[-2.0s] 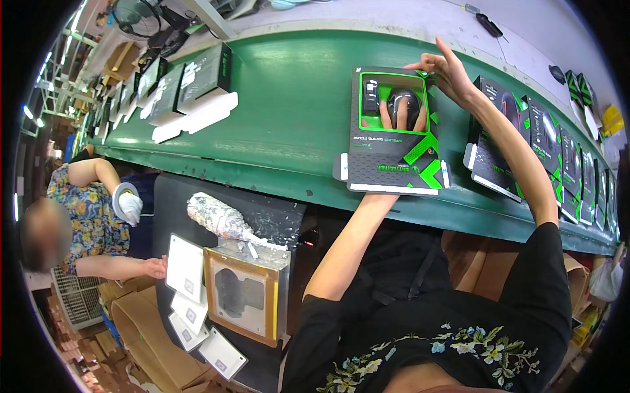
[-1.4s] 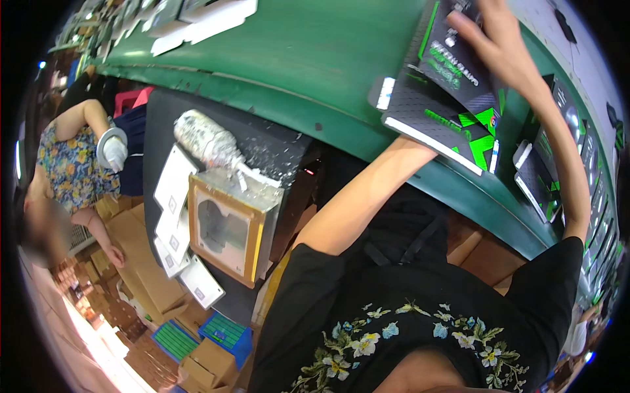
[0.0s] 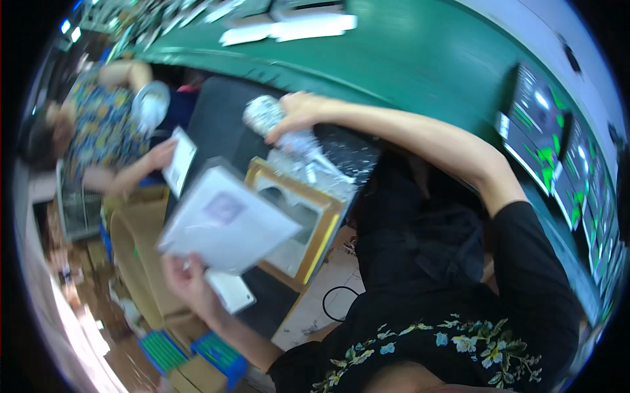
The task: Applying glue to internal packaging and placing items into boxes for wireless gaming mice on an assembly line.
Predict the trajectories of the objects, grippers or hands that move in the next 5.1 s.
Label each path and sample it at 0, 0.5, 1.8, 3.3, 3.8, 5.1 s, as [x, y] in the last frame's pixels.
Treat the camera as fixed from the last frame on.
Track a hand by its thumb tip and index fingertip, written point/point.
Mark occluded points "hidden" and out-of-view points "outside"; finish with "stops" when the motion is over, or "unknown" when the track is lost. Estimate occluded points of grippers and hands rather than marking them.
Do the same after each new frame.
tape-wrapped glue bottle: [281, 128] [260, 82] [246, 131] [290, 138] stops
black and green mouse box: [313, 12] [313, 12] [313, 12] [463, 68] [478, 86] [513, 119]
white-backed plastic mouse tray: [226, 218] [279, 224] [284, 224] [446, 177] [464, 110] hidden
left hand: [189, 255]/[181, 253] [250, 250]/[254, 249] [250, 251]/[255, 247] [403, 195]/[383, 161] [449, 107]/[432, 91] [520, 157]/[521, 128]
right hand: [270, 144]/[290, 124] [280, 45]/[262, 33] [258, 140]/[240, 108] [423, 34]/[416, 12] [483, 44]/[474, 31] [509, 79]/[510, 51]

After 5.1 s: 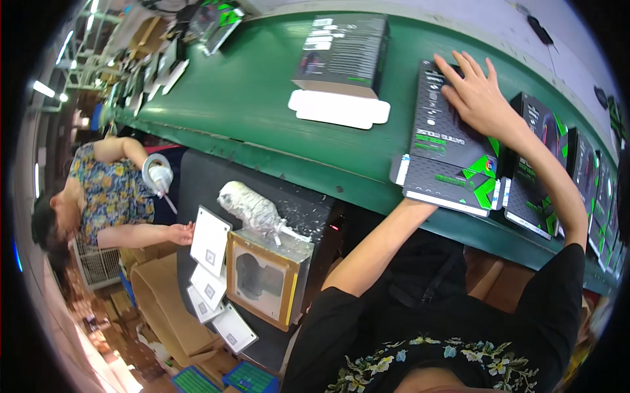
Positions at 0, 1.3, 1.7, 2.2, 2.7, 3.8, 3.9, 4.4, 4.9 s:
tape-wrapped glue bottle: [251, 207] [251, 207] [251, 207] [251, 207] [251, 207] [251, 207] [251, 207] [251, 207] [198, 229]
black and green mouse box: [453, 138] [477, 194] stops
black and green mouse box: [343, 55] [329, 43] [331, 62] [346, 68] [346, 68] [312, 93] [301, 107] [291, 157] [291, 157]
black and green mouse box: [219, 25] [210, 31] [203, 64] [250, 64] [281, 87] [285, 74] stops
white-backed plastic mouse tray: [211, 241] [211, 241] [211, 241] [211, 241] [211, 241] [210, 242] [202, 252] [227, 275] [256, 272]
left hand: [472, 173]/[470, 141] [224, 55]/[208, 51] [204, 111]/[197, 108] [242, 118]/[245, 108] [229, 137]/[220, 123] [213, 223]/[218, 214] [204, 232]/[202, 226] [209, 299]/[206, 298] [240, 293]/[242, 292]
right hand: [446, 89]/[440, 56] [373, 107]/[353, 76] [388, 112]/[364, 74] [438, 109]/[431, 68] [424, 88]/[420, 46] [360, 107]/[343, 82] [358, 127]/[338, 103] [236, 213]/[250, 173] [184, 219]/[175, 188]

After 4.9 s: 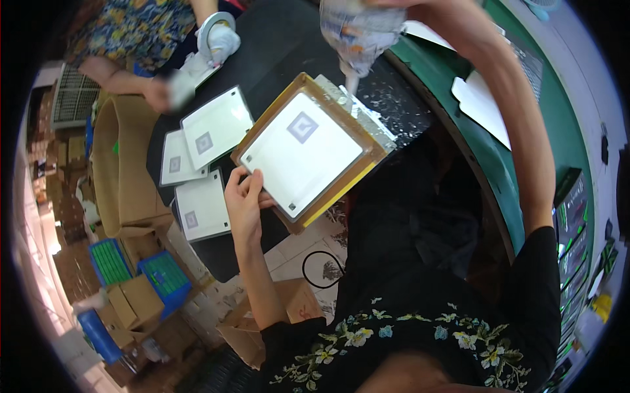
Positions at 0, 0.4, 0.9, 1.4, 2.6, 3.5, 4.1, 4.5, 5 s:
tape-wrapped glue bottle: [359, 29] [289, 85] [303, 69] [320, 31] [350, 66] stops
black and green mouse box: [522, 74] [522, 74] [522, 74] [522, 74] [539, 113] [560, 139] [573, 149] [553, 178] [550, 176]
white-backed plastic mouse tray: [300, 152] [302, 169] [302, 165] [301, 154] [493, 156] [521, 147] hidden hidden hidden
left hand: [257, 170]/[257, 169] [255, 168]/[256, 168] [256, 168]/[258, 170] [255, 172]/[250, 160] [454, 160]/[441, 132] [488, 136]/[477, 112] [555, 147]/[556, 131] [533, 202]/[548, 189] [541, 204]/[553, 190]
right hand: [364, 0]/outside [289, 129]/[266, 60] [298, 100]/[281, 43] [315, 52]/[305, 12] [538, 87]/[539, 72] [576, 133]/[569, 133] [593, 144]/[580, 131] [596, 159]/[572, 148] [563, 159]/[576, 141]

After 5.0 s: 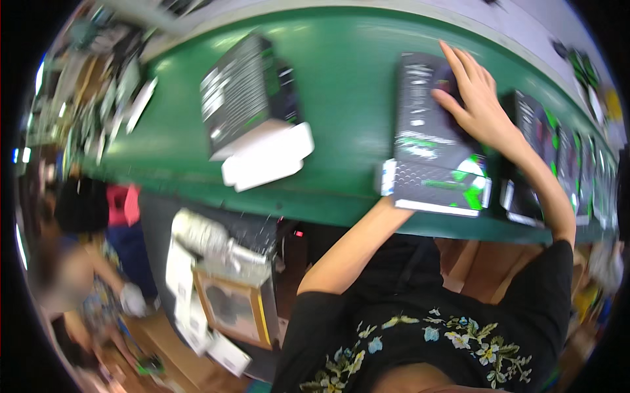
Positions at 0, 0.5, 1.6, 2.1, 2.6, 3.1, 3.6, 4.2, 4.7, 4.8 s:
tape-wrapped glue bottle: [203, 234] [203, 234] [209, 224] [155, 319] [169, 288] [180, 287] [171, 269] [204, 227] stops
black and green mouse box: [438, 133] [481, 148] [488, 148] stops
black and green mouse box: [246, 95] [246, 95] [246, 95] [246, 95] [246, 95] [246, 95] [246, 95] [246, 95] [398, 87] [401, 88]
white-backed plastic mouse tray: [180, 270] [180, 270] [237, 301] [244, 295] [244, 296] [241, 294] [240, 295] [306, 278] [346, 171] [360, 159]
left hand: [464, 154]/[466, 124] [349, 286]/[357, 268] [214, 328]/[216, 326] [228, 320]/[227, 314] [227, 321]/[226, 313] [226, 321]/[226, 313] [225, 325]/[218, 315] [272, 316]/[251, 297] [312, 193]/[298, 173] [329, 171]/[316, 152]
right hand: [441, 92]/[439, 52] [453, 96]/[451, 81] [207, 238]/[212, 202] [125, 312]/[125, 273] [193, 308]/[165, 287] [189, 297]/[170, 278] [180, 285]/[158, 247] [186, 205]/[185, 176] [413, 51]/[402, 34] [418, 47]/[408, 33]

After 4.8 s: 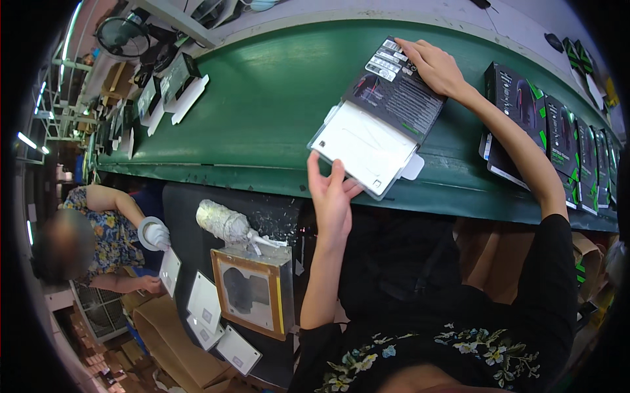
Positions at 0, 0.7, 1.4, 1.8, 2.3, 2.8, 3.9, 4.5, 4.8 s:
tape-wrapped glue bottle: [225, 222] [225, 222] [225, 222] [225, 222] [225, 222] [224, 221] [184, 279] [186, 294] [183, 277]
black and green mouse box: [399, 90] [419, 127] [416, 137] [423, 137] [459, 148] stops
white-backed plastic mouse tray: [169, 270] [169, 270] [169, 270] [169, 270] [194, 266] [158, 294] [255, 305] [277, 288] [273, 285]
left hand: [337, 159]/[326, 145] [439, 161]/[437, 134] [453, 160]/[453, 130] [444, 203]/[441, 175] [187, 250]/[188, 236] [142, 322]/[134, 318] [237, 323]/[232, 319] [238, 319]/[238, 313] [238, 319]/[237, 313]
right hand: [406, 49]/[398, 40] [455, 8]/[434, 24] [430, 94]/[420, 66] [398, 128]/[398, 118] [269, 196]/[262, 174] [224, 243]/[232, 211] [210, 310]/[182, 283] [205, 294]/[186, 277] [201, 273]/[186, 253]

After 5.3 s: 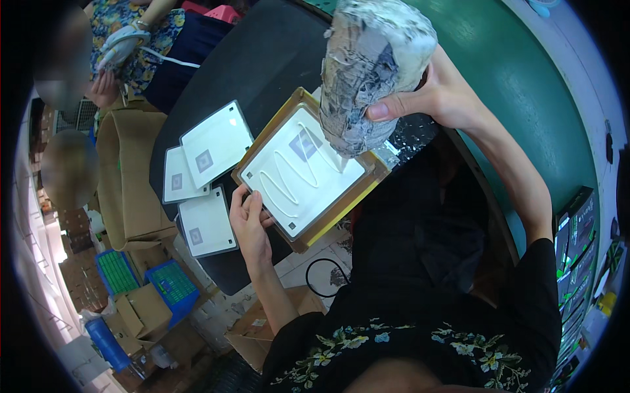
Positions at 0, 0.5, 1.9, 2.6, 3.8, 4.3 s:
tape-wrapped glue bottle: [372, 74] [351, 75] [374, 74] stops
black and green mouse box: hidden outside [572, 149] [578, 164] [593, 192] [592, 178]
white-backed plastic mouse tray: [301, 172] [294, 175] [504, 147] [514, 143] [567, 153] [562, 157]
left hand: [255, 191]/[255, 182] [252, 194]/[248, 181] [475, 141]/[461, 106] [501, 117]/[491, 93] [544, 205]/[559, 186] [546, 193]/[564, 176]
right hand: [368, 105]/[350, 44] [326, 80]/[336, 48] [559, 123]/[564, 110] [580, 138]/[575, 129] [607, 159]/[583, 149] [590, 149]/[582, 136]

